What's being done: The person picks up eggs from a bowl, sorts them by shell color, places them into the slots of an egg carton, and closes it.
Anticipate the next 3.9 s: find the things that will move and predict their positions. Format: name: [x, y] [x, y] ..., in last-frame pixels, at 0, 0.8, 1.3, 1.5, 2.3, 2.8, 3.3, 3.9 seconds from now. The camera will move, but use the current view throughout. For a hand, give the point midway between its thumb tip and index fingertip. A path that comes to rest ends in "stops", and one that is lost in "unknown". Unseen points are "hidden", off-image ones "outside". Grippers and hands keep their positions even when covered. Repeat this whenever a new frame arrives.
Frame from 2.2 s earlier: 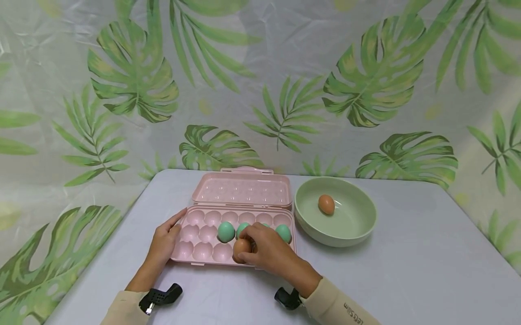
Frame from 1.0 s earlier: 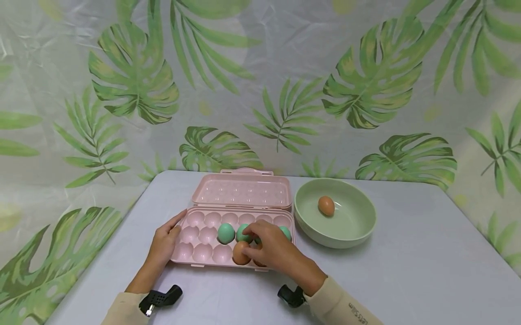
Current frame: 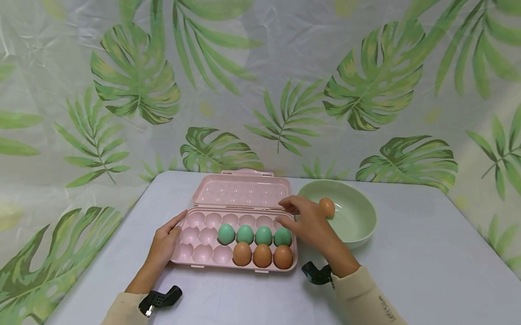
right hand: [281, 211] [306, 199] [314, 196] [317, 196] [320, 200] [319, 201] [320, 202] [319, 207]

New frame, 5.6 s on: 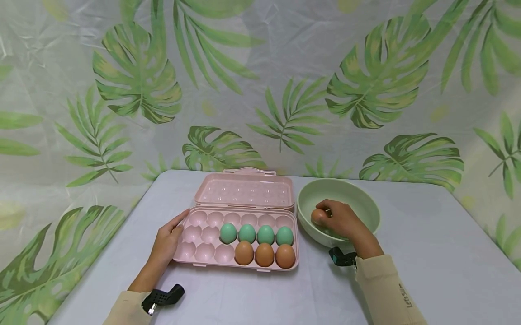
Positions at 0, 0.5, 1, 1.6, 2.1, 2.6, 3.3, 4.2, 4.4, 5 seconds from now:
brown egg: [318, 217] [319, 214] [318, 207] [317, 203] [311, 202] [303, 202] [297, 203] [288, 207] [284, 209] [273, 214]
right hand: [320, 211] [320, 208] [319, 203] [318, 199] [312, 199] [303, 200] [297, 200] [289, 204] [285, 207] [273, 211]

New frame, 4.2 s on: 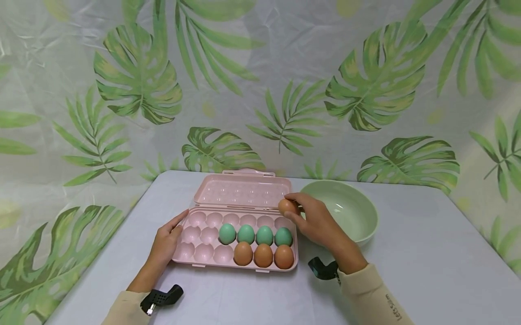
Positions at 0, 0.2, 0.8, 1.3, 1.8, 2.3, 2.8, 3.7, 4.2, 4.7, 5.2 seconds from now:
brown egg: [287, 208] [283, 209] [273, 214] [255, 214] [242, 217] [235, 223] [231, 226] [224, 239] [224, 243] [224, 248] [222, 252]
right hand: [288, 205] [285, 207] [272, 211] [254, 211] [241, 214] [235, 219] [232, 223] [225, 239] [226, 241] [225, 244] [225, 248]

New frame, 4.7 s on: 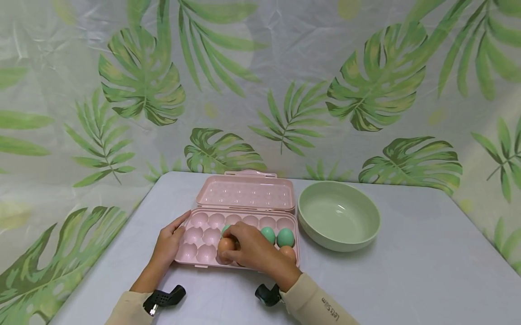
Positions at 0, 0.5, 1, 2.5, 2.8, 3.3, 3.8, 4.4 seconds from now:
right hand: [228, 244] [227, 247] [227, 247] [261, 200] [271, 188] [281, 173] [291, 166] [286, 169]

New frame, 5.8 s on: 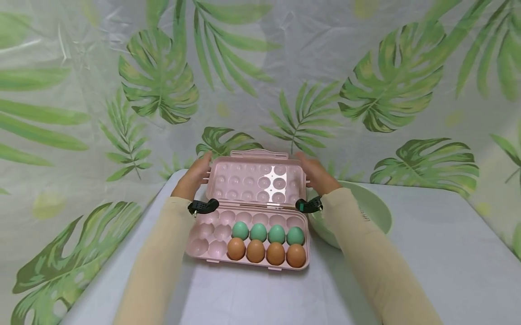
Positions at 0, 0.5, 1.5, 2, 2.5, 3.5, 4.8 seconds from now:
pink egg carton with hinged lid: [252, 210] [252, 208] [253, 218] [249, 227] [250, 231] [248, 236] [249, 236]
left hand: [216, 155] [209, 147] [213, 167] [217, 199] [221, 227] [224, 247] [222, 251]
right hand: [303, 156] [309, 150] [306, 174] [296, 207] [284, 239] [278, 255] [280, 258]

